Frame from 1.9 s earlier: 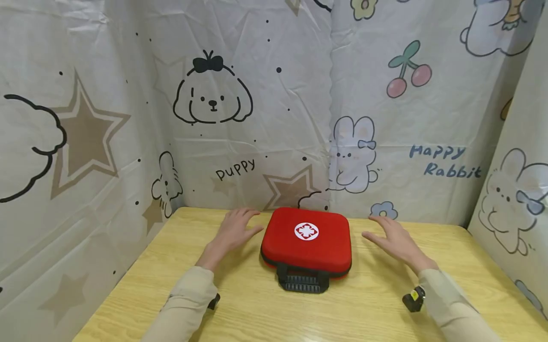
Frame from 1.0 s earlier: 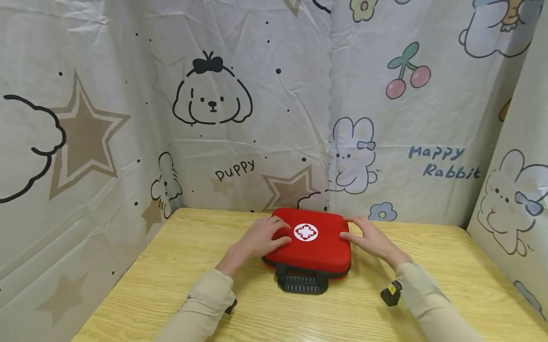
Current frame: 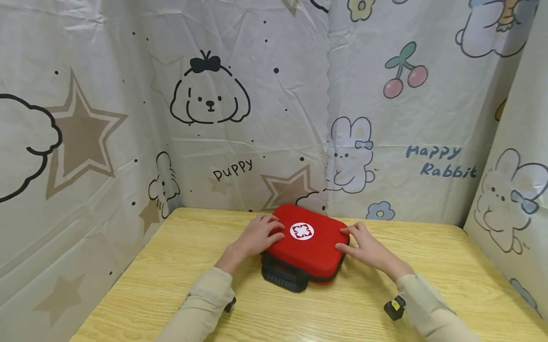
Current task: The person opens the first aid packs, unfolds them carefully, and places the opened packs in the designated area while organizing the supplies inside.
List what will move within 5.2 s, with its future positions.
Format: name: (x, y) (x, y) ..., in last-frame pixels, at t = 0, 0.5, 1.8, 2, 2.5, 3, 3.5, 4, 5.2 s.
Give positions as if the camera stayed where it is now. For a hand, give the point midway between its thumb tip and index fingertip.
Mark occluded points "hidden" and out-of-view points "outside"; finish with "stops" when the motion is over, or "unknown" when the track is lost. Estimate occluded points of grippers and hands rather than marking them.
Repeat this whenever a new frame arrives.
left hand: (283, 230) (278, 225) (298, 235) stops
right hand: (336, 237) (333, 248) (324, 246) (322, 250) (331, 247) (339, 260) (340, 260) (342, 260) (336, 273)

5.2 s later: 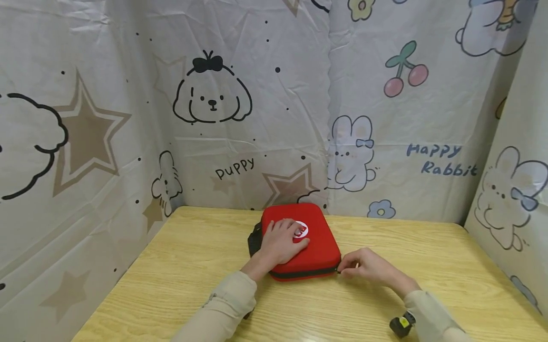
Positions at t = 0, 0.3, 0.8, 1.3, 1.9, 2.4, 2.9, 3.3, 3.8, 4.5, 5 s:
left hand: (303, 233) (303, 232) (303, 232) (298, 243) (297, 254) (305, 253) (312, 252) (315, 252) (318, 249) (321, 247) (300, 251)
right hand: (337, 270) (332, 273) (329, 272) (338, 263) (342, 257) (341, 261) (339, 268) (339, 270) (338, 271) (338, 271) (343, 263)

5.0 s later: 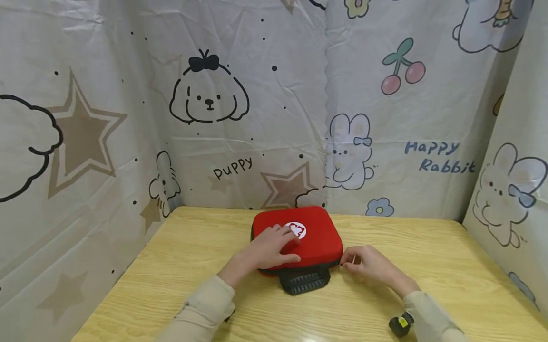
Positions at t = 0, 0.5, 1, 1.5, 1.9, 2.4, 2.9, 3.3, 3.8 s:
red first aid case: (296, 243) (298, 244) (300, 242) (301, 242) (303, 241) (303, 239) stops
left hand: (298, 250) (280, 256) (281, 257) (288, 258) (295, 258) (304, 256) (311, 255) (294, 249) (294, 248)
right hand: (341, 262) (347, 252) (345, 254) (339, 258) (339, 259) (334, 266) (334, 270) (342, 265) (345, 264)

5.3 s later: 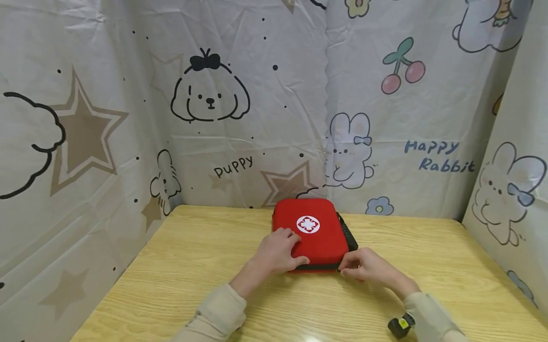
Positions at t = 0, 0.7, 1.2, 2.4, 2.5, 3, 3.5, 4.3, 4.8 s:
red first aid case: (309, 236) (306, 235) (309, 236) (307, 237) (306, 238) (299, 237) stops
left hand: (302, 249) (307, 248) (288, 245) (302, 250) (303, 250) (305, 253) (305, 254) (306, 250) (305, 247)
right hand: (338, 271) (328, 269) (341, 262) (334, 275) (333, 275) (329, 275) (320, 274) (330, 228) (328, 221)

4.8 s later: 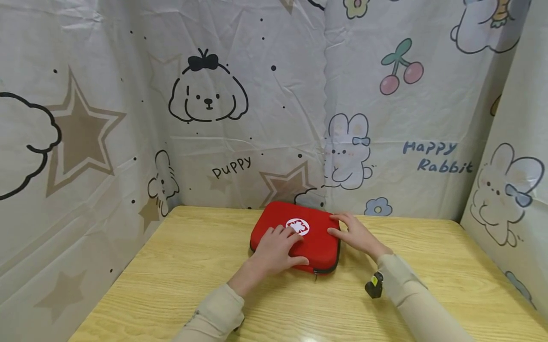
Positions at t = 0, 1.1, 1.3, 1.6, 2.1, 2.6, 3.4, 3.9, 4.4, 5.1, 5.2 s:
red first aid case: (295, 238) (300, 237) (300, 237) (299, 237) (302, 236) stops
left hand: (304, 248) (284, 244) (290, 248) (303, 256) (292, 255) (281, 249) (322, 258) (326, 256) (326, 254) (324, 249) (324, 247)
right hand: (327, 222) (330, 238) (331, 231) (327, 227) (328, 233) (330, 243) (343, 261) (343, 262) (342, 259) (338, 260) (338, 259)

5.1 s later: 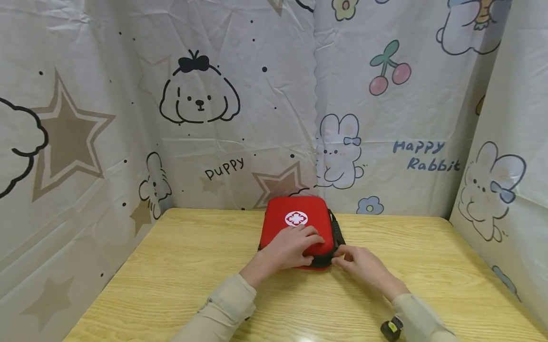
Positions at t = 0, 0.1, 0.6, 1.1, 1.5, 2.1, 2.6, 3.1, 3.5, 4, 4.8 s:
red first aid case: (297, 233) (297, 233) (297, 229) (296, 226) (302, 229) (299, 231) (297, 234) (296, 237) (298, 240) (304, 243) (305, 243)
left hand: (317, 248) (317, 247) (314, 238) (303, 226) (291, 218) (265, 213) (241, 225) (231, 252) (230, 259) (232, 254) (234, 252)
right hand: (331, 259) (330, 258) (326, 255) (326, 252) (334, 251) (345, 251) (356, 250) (360, 251) (364, 252) (373, 255) (374, 255)

